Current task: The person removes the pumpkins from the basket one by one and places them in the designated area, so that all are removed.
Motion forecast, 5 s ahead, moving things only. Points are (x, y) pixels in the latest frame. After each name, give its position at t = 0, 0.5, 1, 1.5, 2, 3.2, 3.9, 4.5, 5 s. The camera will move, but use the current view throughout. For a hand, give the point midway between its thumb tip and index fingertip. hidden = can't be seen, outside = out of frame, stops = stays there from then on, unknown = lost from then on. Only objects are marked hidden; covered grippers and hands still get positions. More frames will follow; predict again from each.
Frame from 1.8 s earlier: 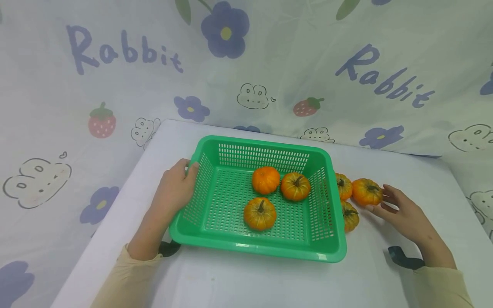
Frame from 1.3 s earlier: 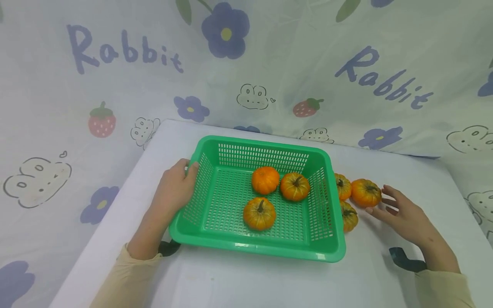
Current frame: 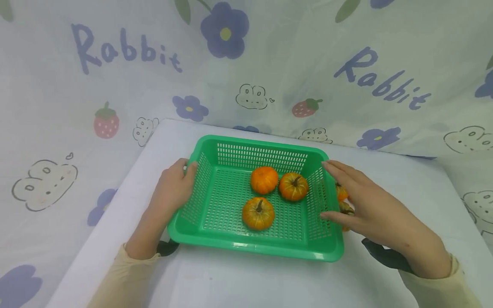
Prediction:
small orange pumpkin: (258, 214) (258, 214) (258, 214) (254, 214) (251, 212) (243, 205) (241, 200) (243, 193) (244, 193)
right hand: (320, 192) (273, 201) (256, 211) (248, 219) (247, 216) (237, 205) (237, 200) (240, 193) (241, 194)

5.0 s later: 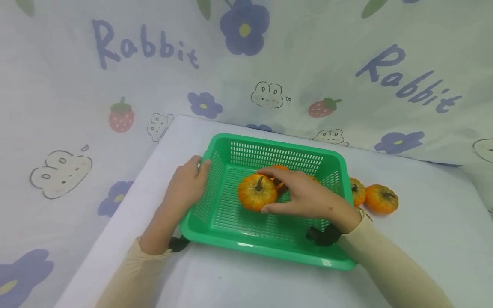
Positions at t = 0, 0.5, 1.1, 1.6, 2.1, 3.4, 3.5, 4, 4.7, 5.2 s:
small orange pumpkin: (257, 193) (270, 195) (295, 197) (321, 202) (342, 207) (370, 215) (371, 215) (385, 218) (399, 220) (393, 225)
right hand: (255, 194) (265, 195) (294, 197) (321, 201) (343, 207) (373, 217) (374, 218) (390, 218) (402, 220) (397, 228)

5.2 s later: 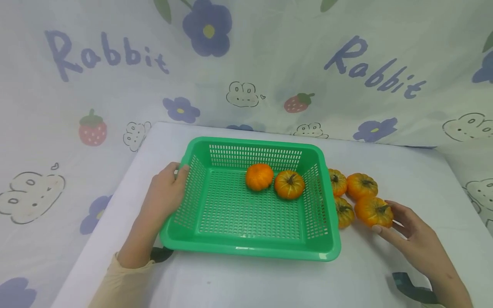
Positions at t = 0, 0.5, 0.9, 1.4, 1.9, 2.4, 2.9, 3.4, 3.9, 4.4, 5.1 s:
small orange pumpkin: (374, 212) (369, 215) (369, 215) (366, 215) (357, 222) stops
right hand: (378, 215) (373, 216) (371, 216) (371, 215) (375, 208) (352, 199) (315, 191) (293, 182) (270, 178) (281, 183) (284, 189)

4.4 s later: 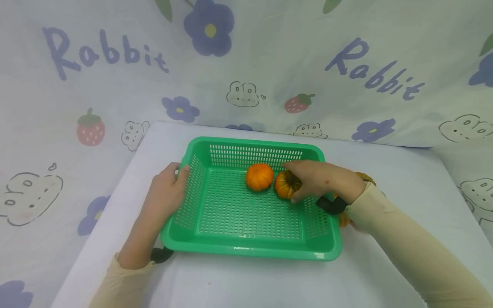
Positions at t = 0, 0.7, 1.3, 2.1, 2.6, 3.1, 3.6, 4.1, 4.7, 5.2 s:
small orange pumpkin: (288, 185) (288, 186) (284, 186) (280, 188) (279, 185) (283, 185) (294, 189) (319, 192) (367, 183) (389, 179)
right hand: (283, 183) (285, 189) (281, 191) (277, 194) (275, 189) (281, 185) (293, 189) (318, 193) (370, 183) (389, 181)

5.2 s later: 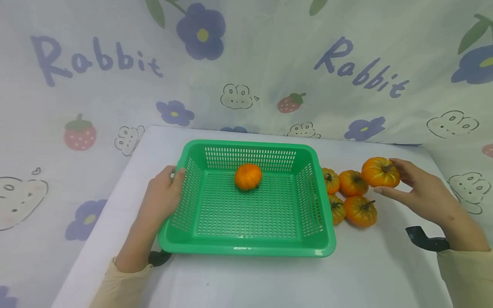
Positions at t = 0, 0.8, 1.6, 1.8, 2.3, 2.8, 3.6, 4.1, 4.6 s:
right hand: (381, 176) (389, 181) (384, 186) (385, 186) (386, 185) (378, 178) (299, 176) (270, 178) (251, 180)

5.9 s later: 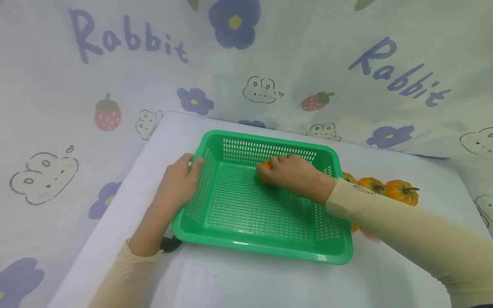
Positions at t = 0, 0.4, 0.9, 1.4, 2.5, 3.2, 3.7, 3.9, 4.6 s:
small orange pumpkin: (268, 172) (274, 175) (274, 176) (274, 171) (279, 179) (303, 190) (327, 198) (338, 201) (379, 198)
right hand: (269, 172) (270, 177) (266, 181) (266, 180) (273, 186) (300, 194) (325, 202) (335, 204) (379, 199)

